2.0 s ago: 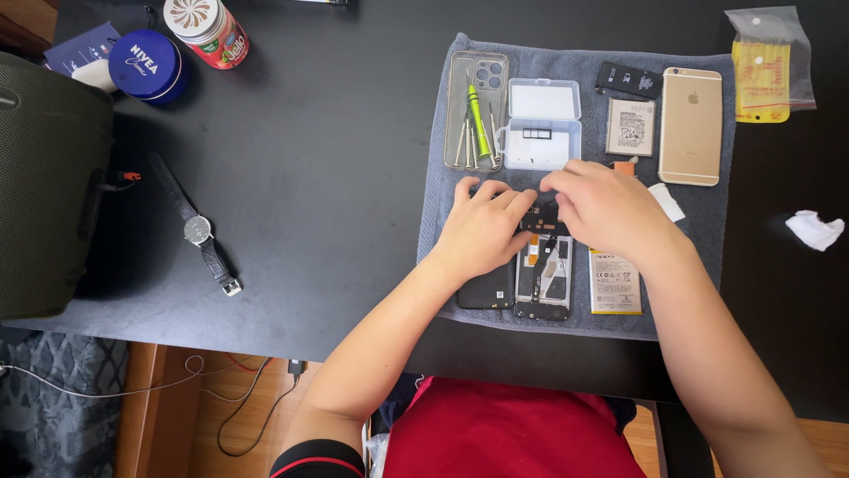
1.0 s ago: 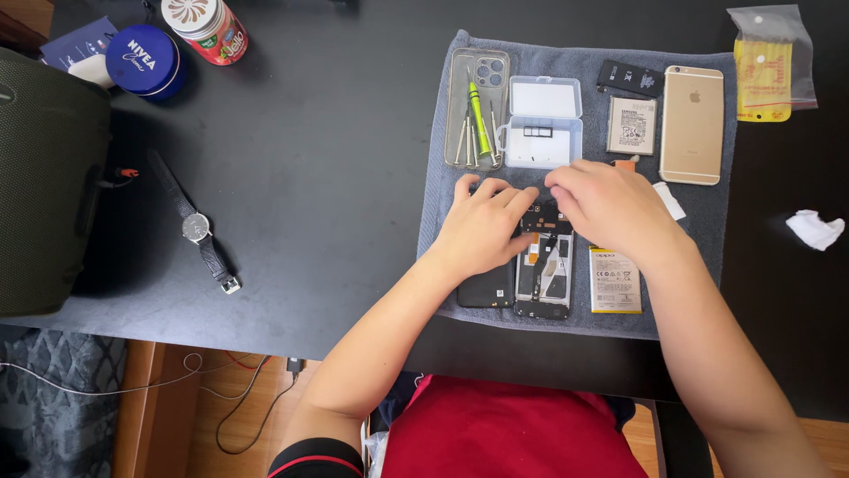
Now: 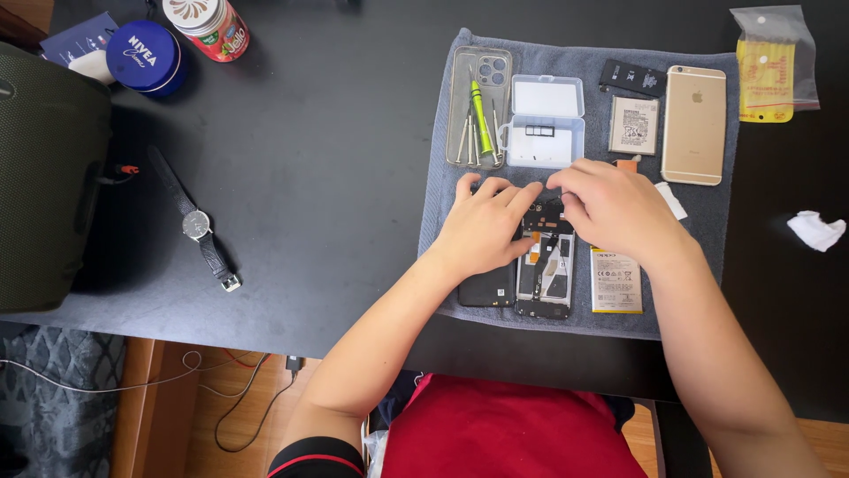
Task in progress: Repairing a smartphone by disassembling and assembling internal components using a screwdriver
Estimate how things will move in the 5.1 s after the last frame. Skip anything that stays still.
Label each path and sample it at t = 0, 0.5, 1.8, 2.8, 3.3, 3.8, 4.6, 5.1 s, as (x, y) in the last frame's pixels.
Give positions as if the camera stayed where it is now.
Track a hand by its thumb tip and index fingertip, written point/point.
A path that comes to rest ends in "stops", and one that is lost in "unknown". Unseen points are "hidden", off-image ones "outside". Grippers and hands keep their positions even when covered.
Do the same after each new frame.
left hand: (527, 241)/(536, 187) (527, 240)/(535, 189) (527, 243)/(523, 206) stops
right hand: (567, 195)/(570, 201) (553, 216)/(551, 220) (543, 222)/(533, 219) (544, 222)/(539, 223) stops

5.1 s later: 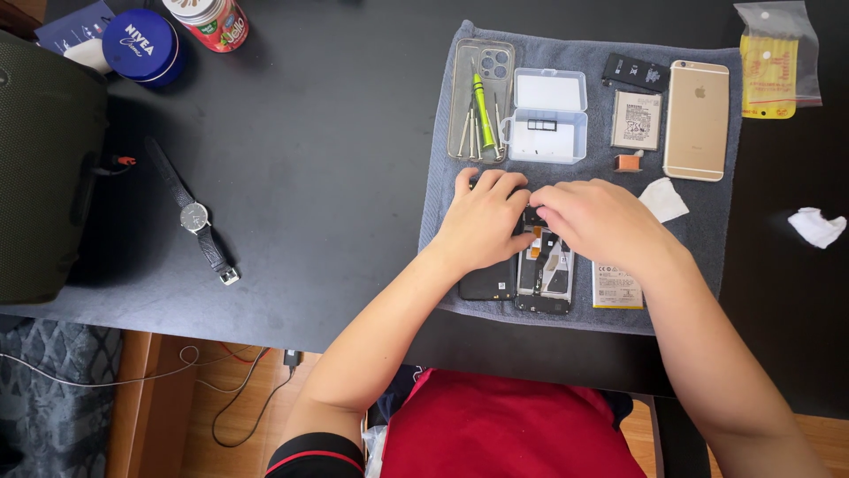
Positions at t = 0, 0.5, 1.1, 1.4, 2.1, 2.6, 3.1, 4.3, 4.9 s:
black plastic motherboard cover: (533, 216) (533, 216) (533, 216) (533, 216) (533, 216) (536, 216) (541, 214) (552, 212) (564, 206)
left hand: (526, 236)/(523, 202) (526, 236)/(524, 202) (526, 235)/(523, 202) (527, 236)/(523, 203) (526, 236)/(523, 202) (526, 235)/(524, 200) (527, 237)/(524, 199) (532, 226)/(546, 184) (533, 209)/(533, 191)
right hand: (547, 212)/(546, 216) (547, 210)/(549, 213) (546, 211)/(545, 212) (542, 218)/(550, 217) (545, 218)/(546, 217) (551, 211)/(560, 221) (559, 211)/(558, 220) (567, 232)/(566, 201) (574, 226)/(581, 199)

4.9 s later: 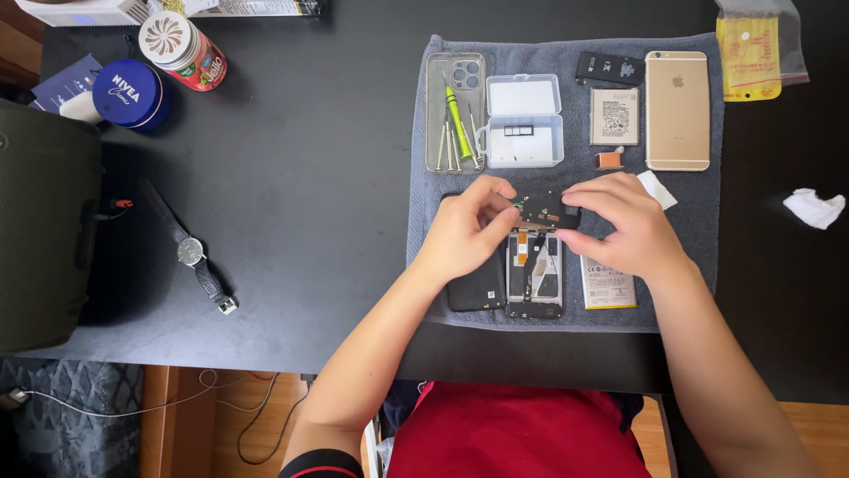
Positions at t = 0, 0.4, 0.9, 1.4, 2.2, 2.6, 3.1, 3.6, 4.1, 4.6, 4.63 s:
left hand: (514, 217)/(512, 198) (519, 223)/(518, 206) (520, 228)/(526, 215) (520, 225)/(529, 218) (514, 138)/(519, 137) (503, 153)/(515, 142) (525, 219)/(517, 168) (526, 223)/(524, 175) stops
right hand: (558, 229)/(561, 203) (557, 226)/(561, 203) (557, 225)/(561, 203) (557, 225)/(561, 203) (566, 219)/(571, 198) (566, 220)/(571, 200) (553, 225)/(558, 201) (548, 227)/(548, 208) (546, 226)/(545, 211) (547, 225)/(541, 231) (546, 225)/(541, 232)

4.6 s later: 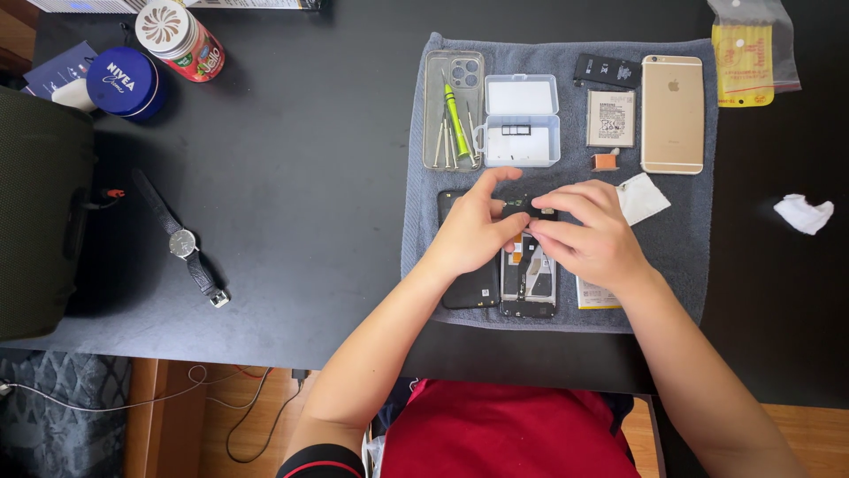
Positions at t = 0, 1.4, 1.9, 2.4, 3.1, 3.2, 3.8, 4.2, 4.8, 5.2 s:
left hand: (519, 221)/(519, 178) (506, 212)/(514, 191) (516, 212)/(527, 188) (520, 212)/(530, 199) (523, 226)/(537, 211) (522, 226)/(536, 210) (524, 232)/(535, 219) (525, 232)/(537, 218) (521, 225)/(531, 208) (521, 224)/(529, 207)
right hand: (540, 222)/(535, 229) (537, 141)/(535, 141) (534, 228)/(539, 189) (536, 222)/(536, 192) (538, 209)/(536, 202) (538, 211)/(534, 204) (541, 209)/(542, 213) (541, 208)/(539, 215) (542, 133)/(545, 140) (538, 130)/(540, 139)

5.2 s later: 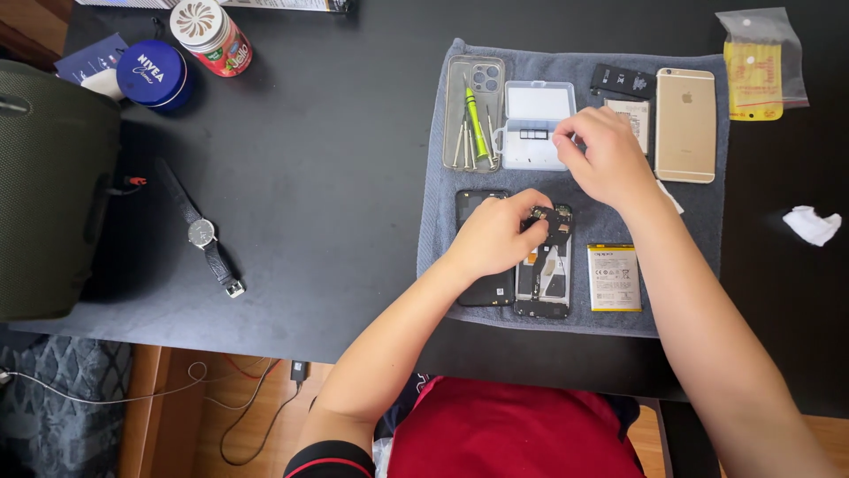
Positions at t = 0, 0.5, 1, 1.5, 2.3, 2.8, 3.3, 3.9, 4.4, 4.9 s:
black plastic motherboard cover: (548, 219) (546, 207) (552, 195) stops
left hand: (540, 225)/(549, 209) (534, 208)/(544, 191) (526, 201)/(529, 189) (521, 190)/(531, 187) (525, 188)/(530, 182) (525, 188)/(531, 184) (523, 190)/(529, 170) (526, 186)/(532, 182) stops
right hand: (559, 135)/(560, 144) (566, 202)/(566, 200) (575, 191)/(574, 184) (582, 194)/(586, 179) (581, 193)/(586, 171) (582, 193)/(585, 169) (575, 201)/(578, 184) (584, 189)/(584, 190) (579, 196)/(582, 187) (580, 196)/(580, 189)

